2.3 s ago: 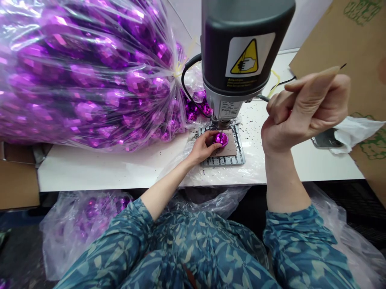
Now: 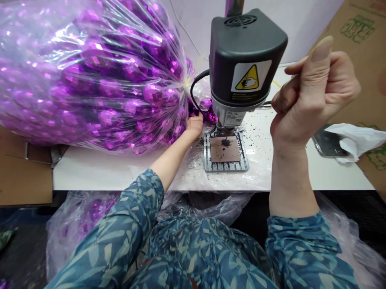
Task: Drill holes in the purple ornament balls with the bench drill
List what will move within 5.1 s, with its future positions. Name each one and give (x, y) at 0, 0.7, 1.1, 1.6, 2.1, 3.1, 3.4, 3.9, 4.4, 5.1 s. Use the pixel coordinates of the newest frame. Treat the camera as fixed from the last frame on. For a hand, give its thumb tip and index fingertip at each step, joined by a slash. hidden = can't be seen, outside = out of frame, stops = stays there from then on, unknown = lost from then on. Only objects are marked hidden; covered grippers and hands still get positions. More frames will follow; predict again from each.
drill feed lever with red handle: (272, 104) (272, 103) (273, 104) (274, 104) (271, 109) (270, 113) (272, 103) (270, 102) stops
purple ornament ball: hidden (202, 135) (216, 140) (224, 146) (225, 147) (225, 147) (220, 161) hidden hidden hidden
left hand: (202, 126)/(202, 117) (200, 131)/(199, 132) (218, 141)/(211, 136) (228, 152)/(221, 140) (227, 154)/(223, 139) (227, 154)/(223, 139) (225, 168)/(219, 155) (199, 153)/(204, 152) (214, 123)/(215, 116) (208, 130)/(200, 123)
right hand: (331, 44)/(287, 78) (333, 44)/(289, 79) (331, 46)/(292, 80) (329, 48)/(291, 80) (325, 77)/(286, 98) (312, 101)/(283, 109) (329, 32)/(291, 72) (330, 33)/(289, 74) (327, 35)/(283, 74) (334, 38)/(289, 75)

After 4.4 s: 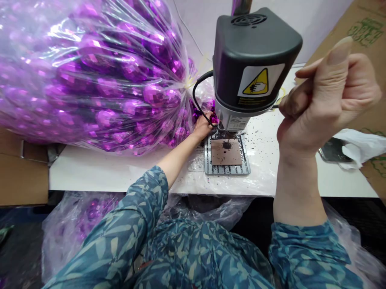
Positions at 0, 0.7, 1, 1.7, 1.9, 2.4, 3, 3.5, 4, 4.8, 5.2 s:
drill feed lever with red handle: (279, 106) (278, 108) (281, 109) (283, 110) (283, 110) (283, 111) (277, 119) (275, 122) (282, 106) (280, 103) (280, 101)
purple ornament ball: hidden (202, 131) (215, 144) (221, 147) (223, 147) (226, 149) (226, 149) (226, 150) (226, 149) (205, 203) hidden
left hand: (215, 125)/(216, 118) (209, 133)/(201, 125) (215, 141)/(214, 136) (225, 151)/(222, 139) (226, 153)/(221, 140) (229, 156)/(225, 142) (229, 156)/(224, 142) (230, 156)/(224, 142) (230, 155)/(223, 143) (206, 177)/(212, 177) (212, 126)/(219, 118)
right hand: (348, 38)/(294, 79) (360, 41)/(300, 79) (357, 45)/(302, 82) (356, 45)/(304, 84) (360, 45)/(303, 83) (354, 48)/(303, 84) (336, 103)/(291, 119) (316, 131)/(284, 127) unknown

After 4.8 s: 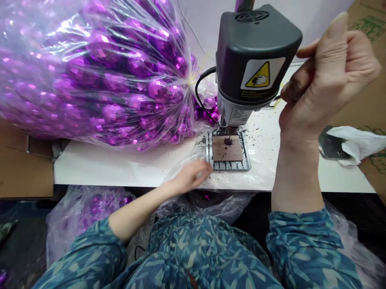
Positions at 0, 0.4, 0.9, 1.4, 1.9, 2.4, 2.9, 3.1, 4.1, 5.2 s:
drill feed lever with red handle: (281, 97) (281, 94) (281, 95) (281, 97) (282, 97) (282, 97) (279, 108) (278, 110) (273, 118) (282, 93)
purple ornament ball: hidden (215, 116) (203, 126) (216, 140) (223, 140) (228, 145) (228, 145) (228, 146) (228, 145) hidden
left hand: (208, 171)/(214, 172) (214, 123)/(220, 115) (209, 131)/(203, 120) (216, 136)/(213, 132) (224, 140)/(219, 132) (231, 152)/(226, 139) (231, 151)/(226, 139) (231, 151)/(226, 139) (231, 150)/(225, 139) (202, 135)/(209, 132)
right hand: (337, 15)/(301, 60) outside/(303, 60) (342, 6)/(305, 59) (342, 16)/(306, 60) outside/(305, 62) (352, 1)/(307, 62) (354, 75)/(295, 100) (341, 92)/(292, 110) (312, 123)/(283, 125) outside/(299, 55)

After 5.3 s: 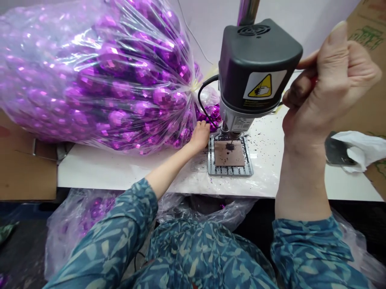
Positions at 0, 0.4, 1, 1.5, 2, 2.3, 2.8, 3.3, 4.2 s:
drill feed lever with red handle: (283, 103) (284, 104) (284, 104) (285, 104) (284, 105) (284, 106) (282, 117) (280, 120) (285, 112)
purple ornament ball: hidden hidden (215, 144) (222, 146) (229, 150) stops
left hand: (207, 131)/(210, 128) (213, 131)/(215, 123) (215, 138)/(217, 137) (225, 146)/(221, 140) (233, 155)/(229, 143) stops
right hand: (342, 19)/(300, 68) (339, 13)/(301, 70) (341, 14)/(301, 72) (348, 8)/(303, 72) (338, 24)/(303, 73) (346, 21)/(303, 76) (345, 95)/(297, 113) (327, 119)/(290, 124) (377, 58)/(301, 94)

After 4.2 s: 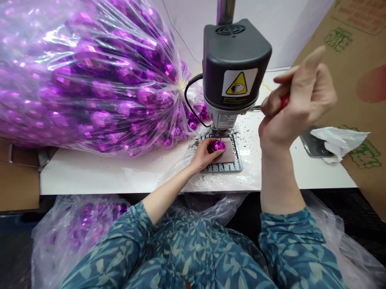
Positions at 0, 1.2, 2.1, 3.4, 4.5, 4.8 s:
drill feed lever with red handle: (261, 108) (263, 103) (264, 103) (260, 111) (259, 118) (262, 104)
purple ornament ball: hidden hidden (213, 144) (220, 148) (220, 148) (214, 155)
left hand: (223, 150)/(217, 141) (198, 131)/(203, 125) (216, 147)/(210, 137) (223, 155)/(218, 140) (224, 155)/(218, 141) (221, 161)/(214, 150)
right hand: (328, 57)/(275, 90) (311, 38)/(274, 77) (324, 20)/(277, 78) (314, 87)/(272, 112) (293, 119)/(266, 124) (346, 34)/(277, 78)

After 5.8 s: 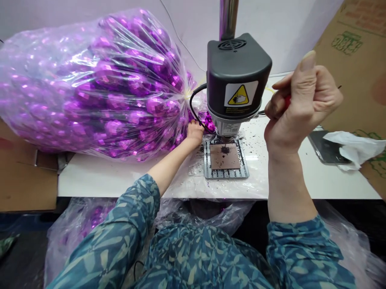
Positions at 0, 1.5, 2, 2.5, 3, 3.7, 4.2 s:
drill feed lever with red handle: (265, 112) (264, 114) (265, 115) (263, 120) (262, 124) (261, 126) (264, 109)
purple ornament ball: hidden (218, 149) (224, 153) (224, 153) (224, 154) (224, 153) (218, 158)
left hand: (201, 131)/(204, 129) (221, 154)/(212, 146) (227, 161)/(221, 148) (231, 162)/(222, 149) (230, 161)/(222, 149) (230, 161)/(222, 148) (225, 166)/(217, 155)
right hand: (328, 54)/(274, 91) (313, 61)/(277, 94) (314, 62)/(276, 95) (317, 86)/(275, 115) (304, 121)/(271, 127) (290, 139)/(264, 141) (325, 6)/(277, 78)

